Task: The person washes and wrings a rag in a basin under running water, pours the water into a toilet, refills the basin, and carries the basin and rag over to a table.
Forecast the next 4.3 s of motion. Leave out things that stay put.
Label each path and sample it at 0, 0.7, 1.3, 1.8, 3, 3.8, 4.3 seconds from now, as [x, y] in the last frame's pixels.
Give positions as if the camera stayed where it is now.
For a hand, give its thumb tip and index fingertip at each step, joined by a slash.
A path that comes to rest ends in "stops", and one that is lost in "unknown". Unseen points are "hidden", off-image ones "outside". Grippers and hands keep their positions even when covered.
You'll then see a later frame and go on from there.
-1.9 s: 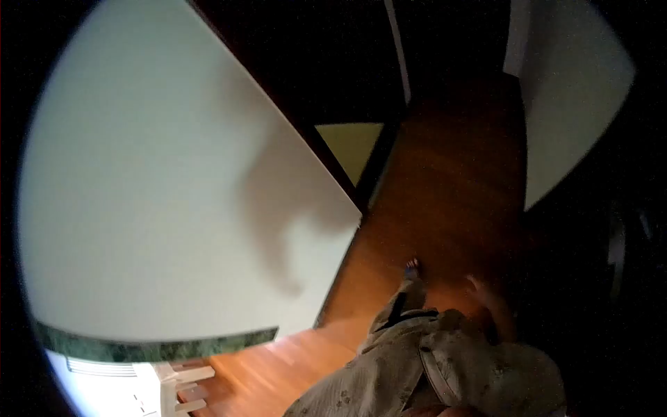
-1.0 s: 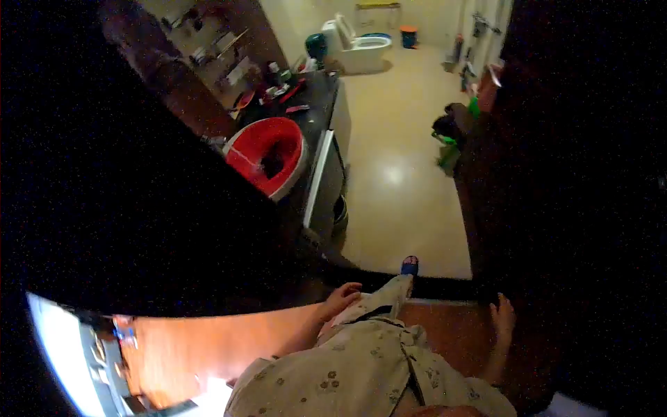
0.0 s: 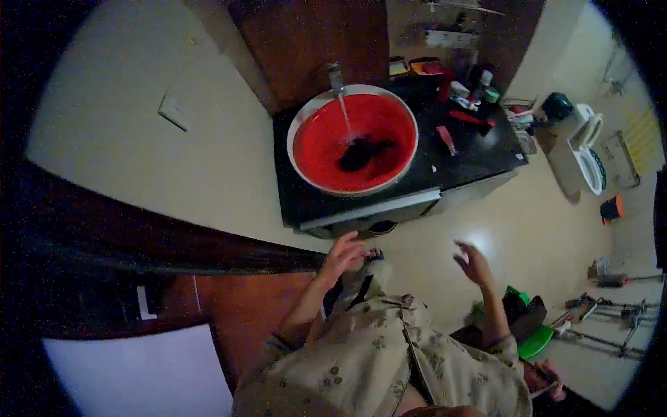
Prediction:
dark purple rag: [361, 153] [356, 163] [365, 157] [350, 144] [362, 136] [356, 133] [354, 155]
left hand: [359, 250]/[358, 234] [341, 152]/[341, 156] [344, 139]/[354, 140] [347, 129]/[334, 135] [340, 124]/[330, 116] [319, 118]/[313, 115] [341, 143]/[325, 143]
right hand: [455, 259]/[457, 246] [367, 153]/[362, 142] [364, 139]/[368, 140] [369, 140]/[365, 138] [385, 102]/[383, 111] [389, 103]/[386, 101] [365, 151]/[357, 142]

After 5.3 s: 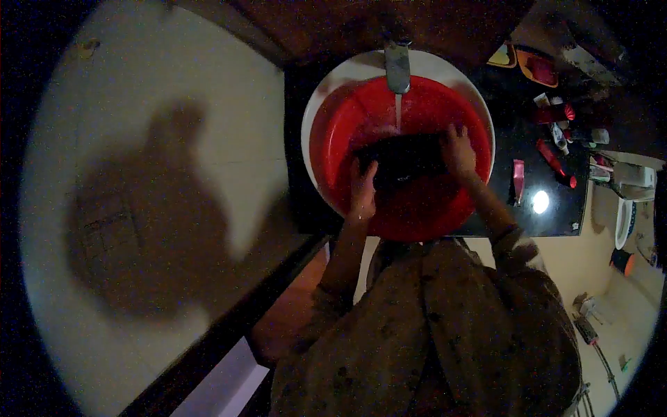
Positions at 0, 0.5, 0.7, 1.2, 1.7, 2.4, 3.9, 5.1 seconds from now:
dark purple rag: [404, 157] [396, 164] [387, 161] [399, 159] [390, 154] [387, 154] [387, 149] [398, 149]
left hand: [373, 165]/[365, 163] [374, 158]/[363, 152] [376, 153]/[390, 154] [365, 160]/[368, 159] [373, 157]/[357, 145] [376, 173]/[388, 161] [372, 156]/[364, 144] [354, 152]/[358, 146]
right hand: [435, 141]/[441, 131] [415, 165]/[407, 152] [396, 165]/[392, 151] [419, 140]/[426, 138] [415, 169]/[410, 151] [379, 180]/[383, 170] [410, 179]/[401, 151] [428, 158]/[424, 138]

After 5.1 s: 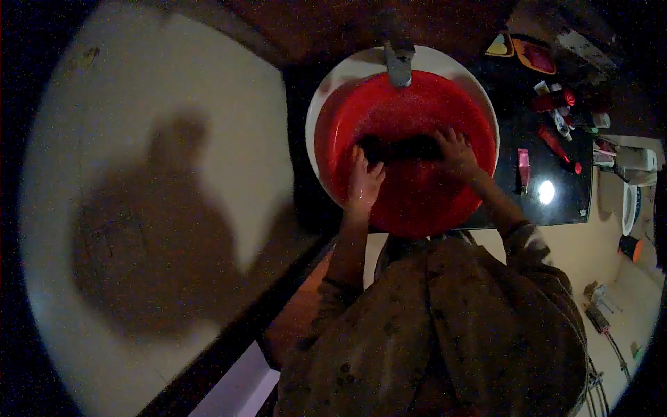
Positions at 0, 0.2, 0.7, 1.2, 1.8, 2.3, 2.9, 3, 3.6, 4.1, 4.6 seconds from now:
dark purple rag: [401, 148] [396, 157] [394, 154] [433, 173] [411, 160] [429, 180] [413, 169] [406, 175] [388, 185] [344, 237] [340, 241]
left hand: [357, 154]/[361, 148] [372, 157]/[361, 148] [376, 157]/[377, 149] [419, 153]/[416, 151] [392, 153]/[407, 144] [435, 172]/[426, 158] [444, 153]/[458, 154] [447, 170]/[457, 172] [385, 180]/[380, 162] [341, 211]/[336, 201] [341, 223]/[343, 209]
right hand: [432, 154]/[427, 135] [414, 168]/[404, 153] [413, 171]/[405, 149] [442, 148]/[424, 149] [407, 163]/[413, 145] [430, 157]/[424, 149] [389, 212]/[374, 203] [386, 208]/[372, 198] [465, 177]/[466, 144] [479, 144]/[486, 128] [490, 137]/[492, 127]

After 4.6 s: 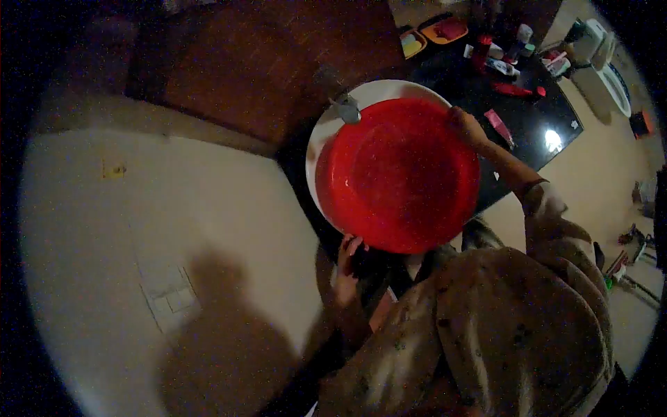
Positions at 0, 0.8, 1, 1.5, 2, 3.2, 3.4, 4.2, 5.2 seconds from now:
red plastic basin: [397, 175] [473, 213] [557, 213] [629, 183] [642, 144] [622, 99] [621, 95] [623, 86] [606, 117]
dark purple rag: [366, 264] [396, 296] [503, 282] [618, 172] [637, 128] [612, 88] [609, 83] [606, 68] [652, 181]
left hand: [360, 249]/[358, 238] [402, 263]/[401, 254] [512, 254]/[511, 247] [621, 159]/[619, 159] [638, 121]/[636, 121] [610, 81]/[607, 83] [607, 78]/[608, 81] [602, 64]/[603, 64] [652, 188]/[650, 178]
right hand: [449, 121]/[448, 112] [546, 196]/[550, 187] [603, 217]/[604, 212] [649, 205]/[648, 206] unknown

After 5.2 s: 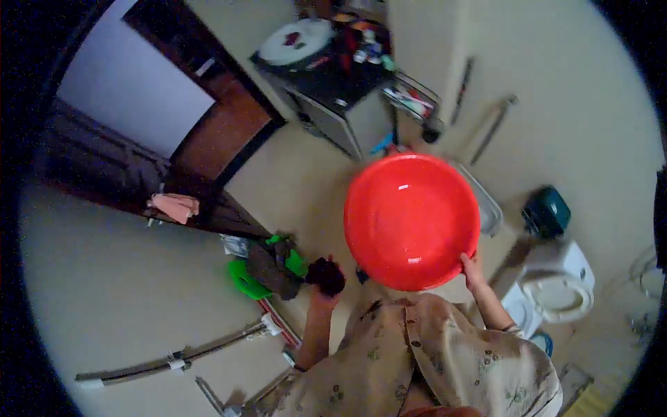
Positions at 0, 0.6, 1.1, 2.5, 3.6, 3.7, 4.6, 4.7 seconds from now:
red plastic basin: [412, 221] [298, 138] [275, 48] [294, 42] stops
dark purple rag: [326, 276] [227, 198] hidden [291, 33] [303, 32] [303, 33] [296, 36] [295, 36]
left hand: [314, 268]/[326, 259] [234, 198]/[230, 194] [198, 139]/[195, 141] [286, 32]/[290, 33] [295, 29]/[297, 33] stops
right hand: [462, 254]/[469, 241] [327, 129]/[335, 122] [288, 47]/[292, 46] [300, 19]/[305, 15] [313, 30]/[317, 31] [314, 31]/[317, 31] [302, 31]/[306, 34] [298, 32]/[302, 34]

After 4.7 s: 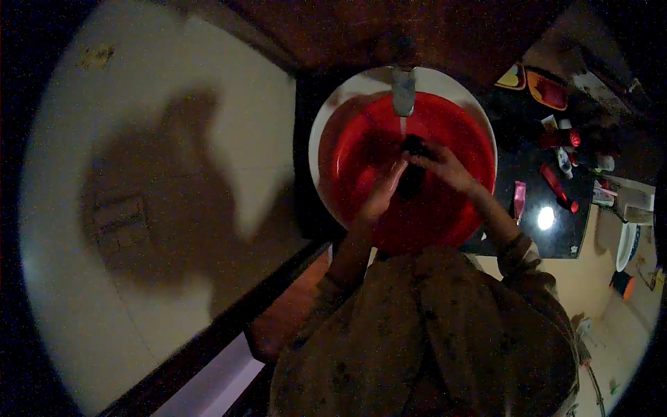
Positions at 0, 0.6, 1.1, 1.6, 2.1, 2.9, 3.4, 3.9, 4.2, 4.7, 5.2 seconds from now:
dark purple rag: [414, 164] [416, 167] [413, 162] [420, 187] [403, 178] [427, 171] [435, 194] [477, 222] [482, 218] [472, 211] [473, 185]
left hand: [402, 160]/[404, 155] [396, 160]/[404, 155] [387, 158]/[386, 154] [403, 180]/[397, 174] [340, 191]/[332, 171] [284, 195]/[330, 162] [311, 168]/[353, 143] [393, 121]/[403, 129] [398, 114]/[408, 127] [417, 172]/[423, 159] [398, 187]/[395, 183]
right hand: [421, 154]/[417, 146] [427, 156]/[420, 151] [444, 142]/[434, 138] [435, 189]/[423, 188] [495, 170]/[491, 166] [466, 191]/[469, 184] [482, 239]/[480, 227] [496, 290]/[501, 275] [497, 284]/[500, 269] [495, 255]/[501, 240] [526, 168]/[529, 160]

